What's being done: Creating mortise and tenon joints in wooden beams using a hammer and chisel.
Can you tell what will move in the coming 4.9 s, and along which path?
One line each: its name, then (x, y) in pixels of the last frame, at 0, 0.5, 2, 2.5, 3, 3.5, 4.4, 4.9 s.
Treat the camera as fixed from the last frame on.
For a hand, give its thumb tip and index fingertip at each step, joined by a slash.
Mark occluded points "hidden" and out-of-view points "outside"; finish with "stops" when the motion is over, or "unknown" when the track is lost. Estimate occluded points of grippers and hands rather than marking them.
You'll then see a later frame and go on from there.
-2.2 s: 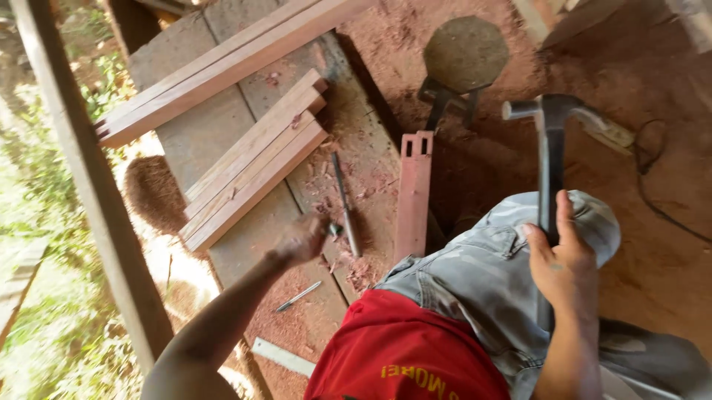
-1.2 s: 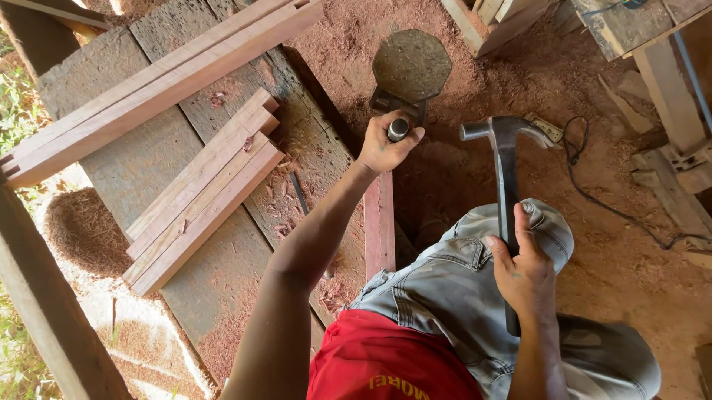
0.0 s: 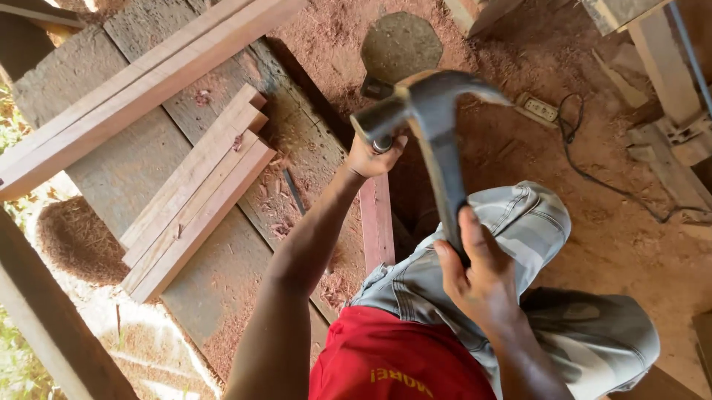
claw hammer: (447, 178) (423, 187) (422, 171) (449, 185) (465, 181) (408, 209) (515, 192) (498, 191)
wide chisel with black handle: (382, 144) (379, 147) (377, 131) (384, 141) (382, 136) (376, 131) (364, 122) (385, 141)
left hand: (399, 145)/(401, 131) (402, 146)/(406, 133) (397, 141)/(397, 132) (403, 134)/(397, 133) (404, 139)/(391, 141) (390, 147)/(390, 145) (388, 114)/(374, 117) (406, 137)/(390, 141)
right hand: (433, 241)/(454, 206) (426, 239)/(444, 205) (425, 237)/(439, 200) (439, 239)/(459, 204) (451, 240)/(479, 205) (415, 245)/(427, 207) (493, 240)/(526, 206) (484, 240)/(513, 207)

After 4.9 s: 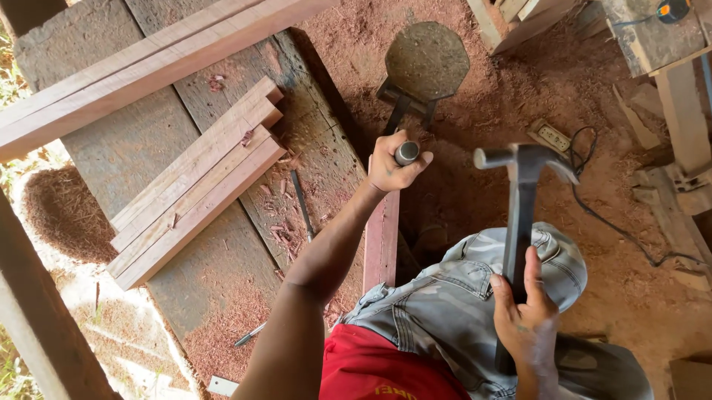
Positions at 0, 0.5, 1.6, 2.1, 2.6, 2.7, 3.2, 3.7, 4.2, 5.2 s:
claw hammer: (518, 228) (434, 207) (512, 232) (505, 230) (458, 213) (442, 207) (435, 222) (514, 237) (447, 208) (511, 236)
wide chisel with black handle: (405, 154) hidden (389, 149) (405, 155) hidden hidden hidden (392, 148) (381, 149) (356, 152)
left hand: (427, 154)/(410, 156) (425, 159)/(425, 143) (414, 149)/(397, 151) (428, 156)/(413, 157) (421, 170)/(413, 157) (423, 167)/(423, 142) (419, 171)/(413, 171) (416, 152)/(401, 155) (417, 163)/(406, 157) (387, 150)/(375, 146)
right hand: (497, 276)/(532, 247) (443, 261)/(455, 226) (493, 280)/(523, 250) (488, 280)/(519, 250) (463, 268)/(481, 242) (450, 265)/(463, 231) (445, 267)/(455, 230) (498, 293)/(530, 259) (459, 262)/(477, 230) (495, 276)/(523, 243)

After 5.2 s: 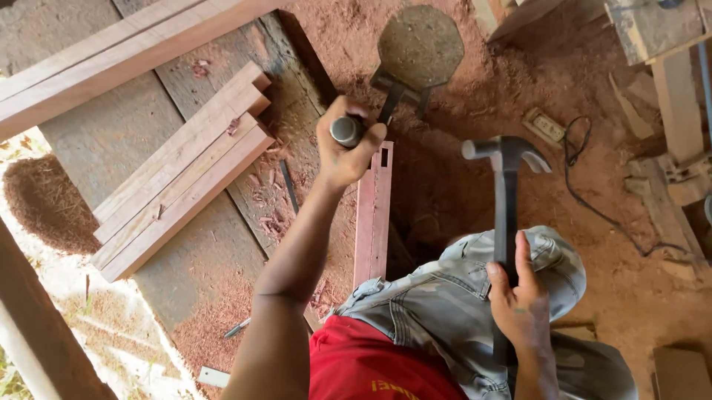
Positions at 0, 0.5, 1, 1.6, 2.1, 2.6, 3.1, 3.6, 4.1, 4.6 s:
claw hammer: (506, 222) (494, 217) (489, 215) (481, 214) (490, 212) (486, 216) (507, 220) (493, 229) (497, 232) (498, 218)
wide chisel with black handle: (348, 132) (324, 201) (312, 194) stops
narrow chisel with wooden handle: (293, 196) (293, 196) (297, 220) (336, 141) (376, 113) (383, 121) (398, 158) (397, 157) (400, 156) (400, 163)
left hand: (382, 131)/(369, 127) (337, 239)/(341, 237) (296, 249)/(318, 241) (353, 129)/(345, 134) (388, 103)/(386, 91) (399, 115)/(393, 110) (417, 147)/(402, 148) (417, 140)/(413, 135) (419, 141)/(419, 131) (419, 149)/(399, 153)
right hand: (488, 263)/(518, 230) (480, 262)/(509, 225) (473, 264)/(504, 225) (469, 259)/(498, 220) (472, 261)/(502, 224) (470, 263)/(501, 226) (477, 282)/(515, 254) (460, 280)/(489, 254) (456, 274)/(494, 254) (473, 261)/(505, 230)

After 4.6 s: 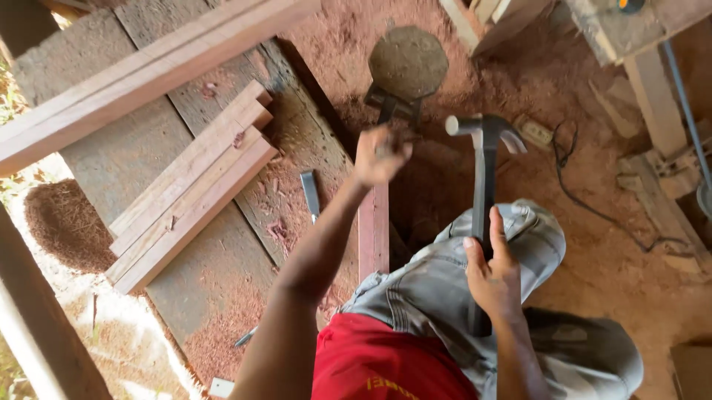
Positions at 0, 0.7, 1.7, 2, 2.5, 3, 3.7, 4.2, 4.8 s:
claw hammer: (484, 198) (540, 206) (466, 190) (482, 194) (438, 165) (433, 160) (468, 145) (473, 184) (419, 179)
narrow chisel with wooden handle: (385, 148) (398, 136) (383, 191) (397, 105) (389, 119) (387, 121) (388, 114) (374, 107) (366, 108)
left hand: (408, 149)/(390, 152) (416, 136)/(401, 139) (406, 173)/(394, 175) (420, 95)/(407, 110) (411, 122)/(408, 116) (410, 117)/(404, 116) (407, 115)/(397, 121) (397, 103)/(379, 115) (404, 135)/(403, 131)
right hand: (466, 240)/(492, 208) (485, 257)/(522, 228) (454, 237)/(484, 201) (468, 243)/(505, 208) (442, 220)/(467, 188) (440, 213)/(467, 176) (446, 208)/(477, 169) (460, 234)/(484, 197) (426, 228)/(441, 192)

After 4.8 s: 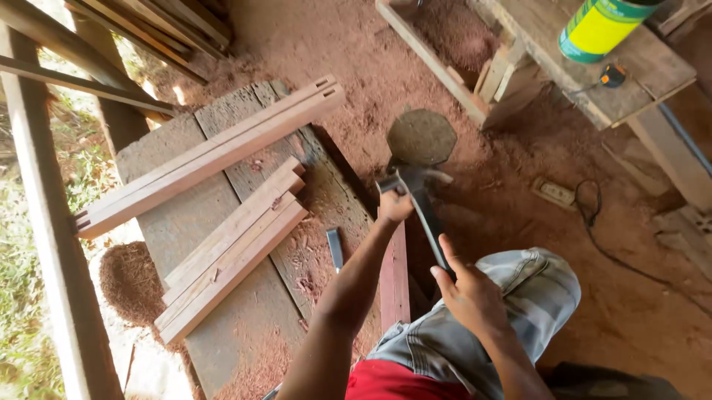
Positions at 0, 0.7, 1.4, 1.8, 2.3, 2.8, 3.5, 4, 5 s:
claw hammer: (429, 224) (494, 239) (487, 242) (493, 212) (436, 226) (550, 273) (552, 262) (542, 256) (430, 231)
narrow chisel with wooden handle: (381, 163) (348, 158) (368, 183) (395, 188) (379, 168) (362, 147) (342, 157) (362, 178) (388, 201)
left hand: (420, 188)/(419, 185) (382, 168)/(367, 149) (396, 182)/(387, 192) (420, 186)/(412, 198) (413, 206)/(408, 205) (390, 159)/(381, 161) (362, 180)/(354, 163) (396, 187)/(384, 191) (410, 201)/(407, 196)
right hand: (439, 270)/(450, 236) (480, 280)/(504, 250) (477, 288)/(500, 257) (487, 272)/(510, 233) (449, 283)/(457, 249) (531, 322)/(557, 293) (537, 306)/(568, 279) (525, 302)/(555, 272) (435, 275)/(445, 239)

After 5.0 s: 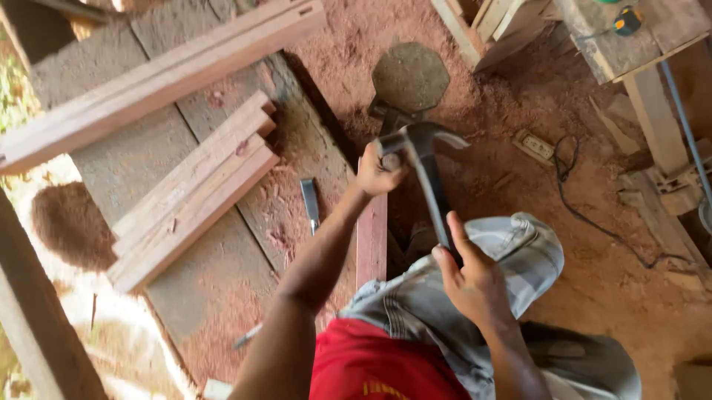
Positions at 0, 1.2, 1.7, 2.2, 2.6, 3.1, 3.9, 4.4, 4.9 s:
claw hammer: (435, 200) (483, 202) (485, 200) (485, 196) (457, 186) (421, 146) (446, 146) (462, 155) (461, 160)
narrow chisel with wooden handle: (389, 162) (251, 248) (235, 283) stops
pair of mortised wooden beams: (372, 244) (372, 244) (372, 244) (382, 211) (381, 199) (375, 208) (351, 275) (336, 282) (349, 285)
left hand: (407, 159)/(405, 153) (304, 221)/(310, 207) (300, 244)/(293, 219) (409, 230)/(371, 199) (408, 234)/(371, 203) (391, 242)/(364, 213) (372, 284)/(320, 274) (356, 290)/(309, 282) (365, 315)/(319, 288)
right hand: (437, 248)/(452, 210) (471, 247)/(494, 213) (472, 243)/(497, 210) (475, 238)/(504, 203) (454, 217)/(472, 180) (426, 182)/(429, 149) (447, 171)/(451, 140) (460, 174)/(465, 148) (462, 179)/(463, 151)

